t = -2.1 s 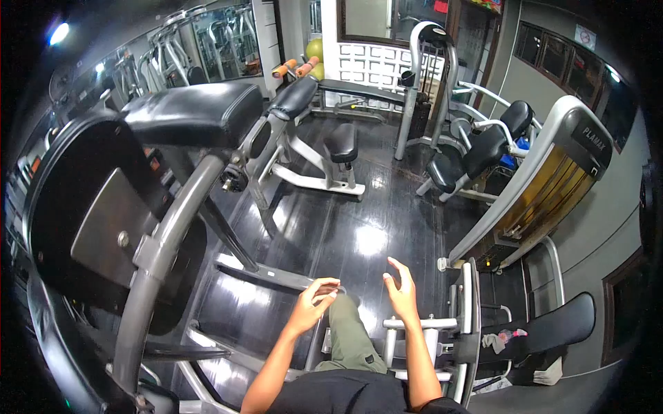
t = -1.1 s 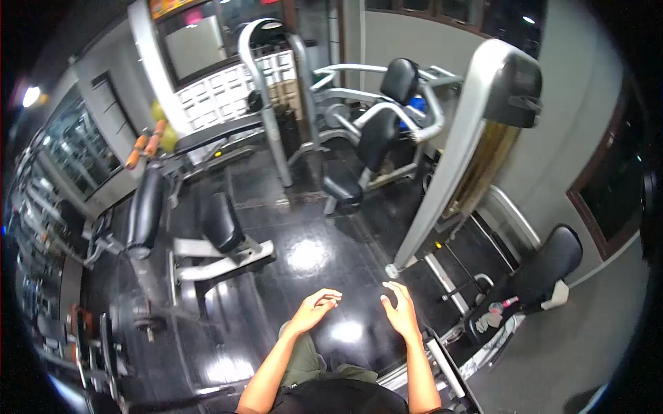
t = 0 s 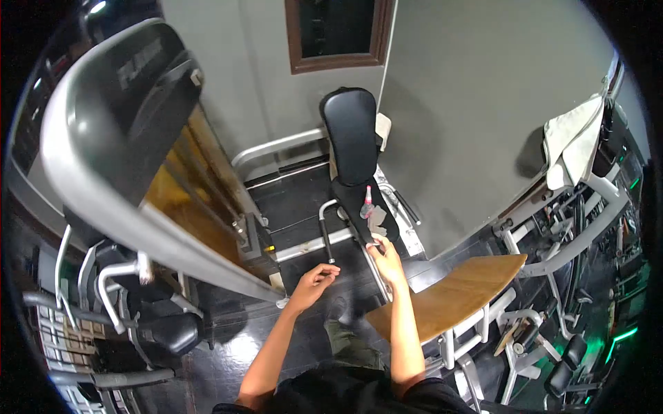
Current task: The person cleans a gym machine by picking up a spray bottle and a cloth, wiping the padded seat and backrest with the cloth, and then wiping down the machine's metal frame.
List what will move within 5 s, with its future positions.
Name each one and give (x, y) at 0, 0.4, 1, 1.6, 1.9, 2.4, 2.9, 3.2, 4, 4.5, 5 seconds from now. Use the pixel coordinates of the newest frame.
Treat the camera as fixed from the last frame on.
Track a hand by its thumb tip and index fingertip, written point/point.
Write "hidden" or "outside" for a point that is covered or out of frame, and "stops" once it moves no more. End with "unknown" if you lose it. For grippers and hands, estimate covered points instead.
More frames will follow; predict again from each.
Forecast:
clear spray bottle with pink nozzle: (367, 208) (367, 208) (367, 208) (368, 207) (366, 206) (358, 198) (360, 161) (357, 147) (342, 107) stops
gray cleaning cloth: (377, 221) (377, 221) (377, 221) (378, 215) (376, 221) (386, 222) (397, 181) (392, 174) (370, 134) (369, 132) (370, 123)
left hand: (333, 277)/(338, 272) (347, 229)/(350, 227) (363, 207)/(357, 198) (373, 208)/(367, 195) (370, 202)/(366, 194) (364, 186)/(364, 188) (364, 148)/(366, 150) (364, 130)/(362, 135) (351, 93)/(350, 96) stops
right hand: (368, 247)/(375, 235) (379, 233)/(383, 227) (381, 233)/(386, 228) (372, 215)/(382, 206) (370, 219)/(382, 211) (402, 214)/(394, 217) (405, 167)/(400, 166) (401, 156)/(400, 153) (372, 119)/(376, 121) (371, 118)/(374, 120) (370, 110)/(372, 111)

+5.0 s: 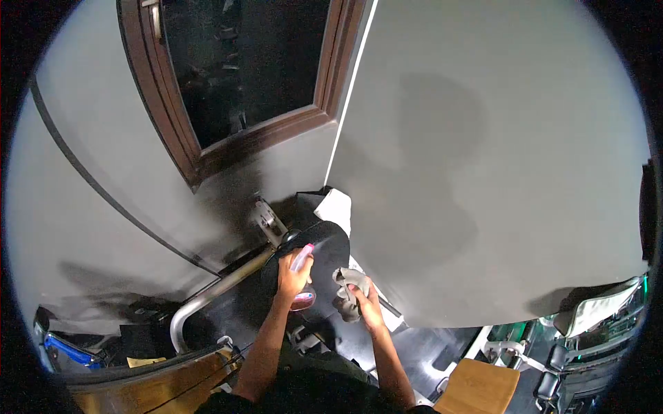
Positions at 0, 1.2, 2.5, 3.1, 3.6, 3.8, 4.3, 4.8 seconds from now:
clear spray bottle with pink nozzle: (301, 285) (269, 280) (264, 269) (265, 276) (262, 283) (253, 285) (250, 284) (249, 276)
gray cleaning cloth: (349, 292) (315, 239) (323, 241) (316, 252) (296, 252) (319, 235) (309, 248) (284, 257)
left hand: (310, 257)/(311, 260) (293, 251)/(303, 253) (291, 247)/(299, 254) (287, 252)/(298, 255) (278, 258)/(282, 267) (272, 263)/(276, 270) (267, 264)/(268, 264) (266, 265)/(262, 264)
right hand: (351, 287)/(352, 277) (324, 250)/(319, 231) (323, 243)/(326, 232) (315, 254)/(319, 241) (295, 259)/(296, 245) (318, 241)/(322, 229) (310, 256)/(312, 241) (288, 265)/(291, 251)

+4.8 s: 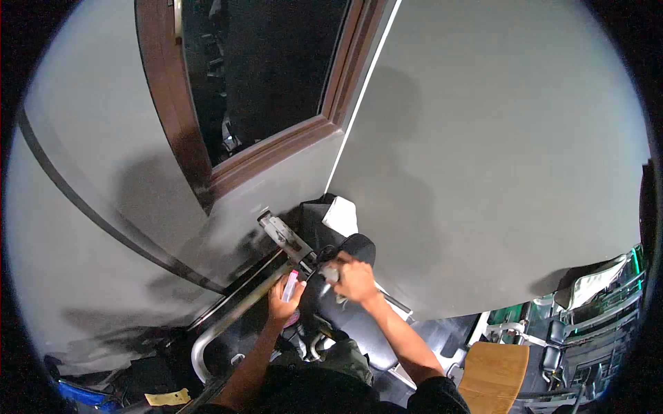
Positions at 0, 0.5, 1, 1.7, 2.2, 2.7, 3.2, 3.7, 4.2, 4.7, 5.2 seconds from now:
clear spray bottle with pink nozzle: (289, 298) (290, 300) (287, 309) (283, 315) (283, 319) (285, 320) (284, 322) (281, 314) (282, 314) (286, 315) (307, 314)
gray cleaning cloth: (330, 275) (321, 285) (316, 287) (310, 297) (307, 304) (309, 305) (310, 305) (329, 295) (340, 300) (343, 300) (349, 293)
left hand: (301, 284)/(295, 283) (305, 290)/(298, 283) (303, 296)/(299, 287) (298, 296)/(295, 289) (297, 298)/(294, 297) (295, 299)/(294, 293) (293, 298)/(294, 295) (296, 298)/(294, 295) (300, 301)/(296, 297) (304, 300)/(298, 295) (326, 284)/(326, 283)
right hand: (330, 282)/(330, 267) (321, 295)/(318, 278) (318, 296)/(318, 282) (322, 309)/(320, 294) (315, 314)/(313, 300) (315, 312)/(311, 298) (315, 310)/(314, 295) (330, 304)/(331, 290) (336, 303)/(339, 292) (340, 299)/(346, 291) (345, 291)/(350, 285)

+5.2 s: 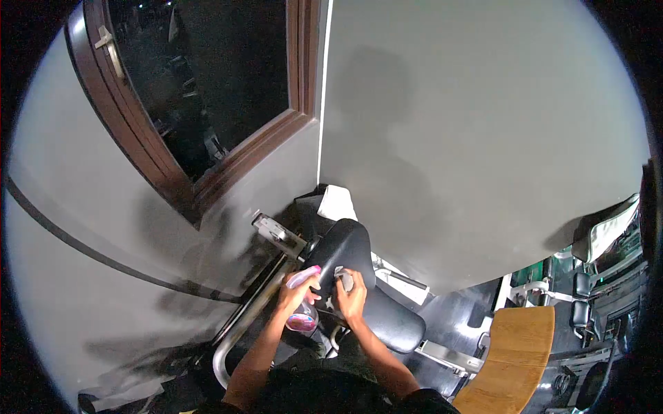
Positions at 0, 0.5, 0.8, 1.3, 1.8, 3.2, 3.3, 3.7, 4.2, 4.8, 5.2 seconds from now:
clear spray bottle with pink nozzle: (302, 308) (307, 299) (306, 302) (306, 302) (305, 299) (318, 286) stops
gray cleaning cloth: (344, 280) (348, 278) (342, 257) (353, 260) (359, 261) (368, 235) (364, 232) (375, 239) (374, 237) (371, 241) (369, 229)
left hand: (316, 275)/(318, 274) (318, 266)/(323, 267) (321, 270)/(325, 271) (320, 271)/(325, 272) (322, 272)/(325, 274) (335, 248)/(336, 251) stops
right hand: (339, 279)/(344, 272) (345, 278)/(349, 269) (341, 260)/(346, 250) (349, 258)/(354, 250) (354, 263)/(361, 253) (366, 237)/(370, 230) (362, 237)/(365, 226) (370, 237)/(375, 234) (370, 228)/(372, 227) (365, 232)/(367, 230) (365, 224)/(367, 218)

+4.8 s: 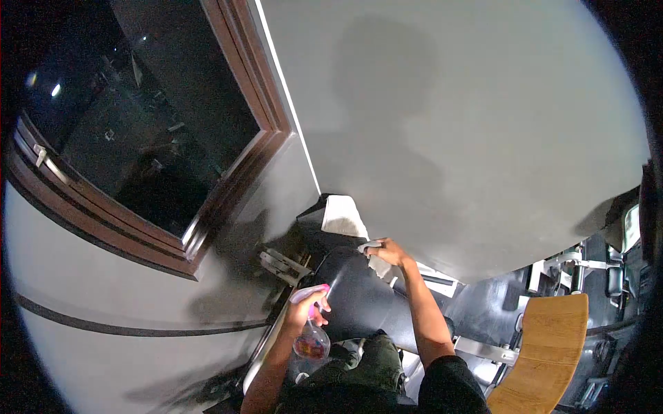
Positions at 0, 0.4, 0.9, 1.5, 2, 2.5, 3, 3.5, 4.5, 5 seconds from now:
clear spray bottle with pink nozzle: (311, 330) (311, 329) (310, 330) (310, 331) (307, 331) (307, 332) (307, 332) (310, 335) (331, 383) (309, 361)
gray cleaning cloth: (376, 259) (364, 256) (369, 263) (366, 276) (365, 281) (366, 285) (365, 292) (363, 300) (347, 312) (357, 300)
left hand: (321, 291)/(328, 290) (322, 292)/(327, 290) (322, 291)/(329, 296) (322, 289)/(328, 295) (321, 291)/(329, 293) (323, 291)/(330, 290) (322, 291)/(329, 294) (323, 295)/(330, 297) (322, 358)/(323, 355) (304, 342)/(307, 337)
right hand: (367, 251)/(370, 246) (358, 252)/(361, 242) (365, 262)/(368, 256) (361, 279)/(367, 268) (359, 283)/(366, 273) (360, 285)/(368, 278) (362, 292)/(368, 285) (358, 299)/(364, 292) (347, 314)/(347, 302) (354, 298)/(358, 286)

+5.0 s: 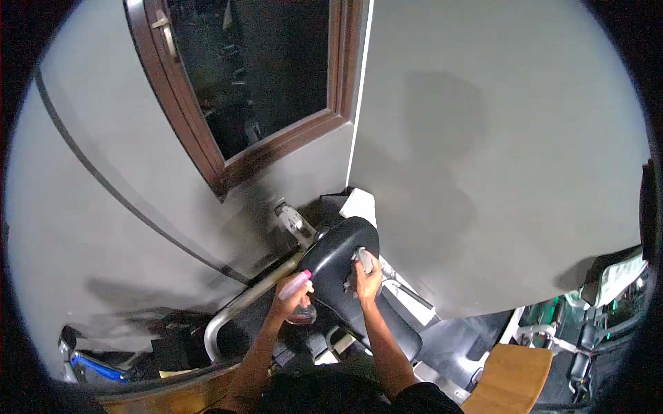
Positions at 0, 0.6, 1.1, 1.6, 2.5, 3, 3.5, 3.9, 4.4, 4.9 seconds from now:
clear spray bottle with pink nozzle: (299, 302) (293, 293) (289, 291) (289, 292) (285, 293) (283, 294) (282, 293) (285, 294) stops
gray cleaning cloth: (360, 265) (348, 275) (344, 282) (339, 287) (331, 311) (305, 316) (301, 315) (315, 319) (337, 311) (344, 305)
right hand: (359, 261)/(365, 254) (343, 275)/(350, 268) (337, 283)/(346, 276) (334, 287)/(342, 281) (326, 307)/(333, 306) (319, 304)/(311, 302) (313, 300)/(305, 298) (325, 304)/(323, 304) (338, 307)/(344, 309) (339, 305)/(346, 301)

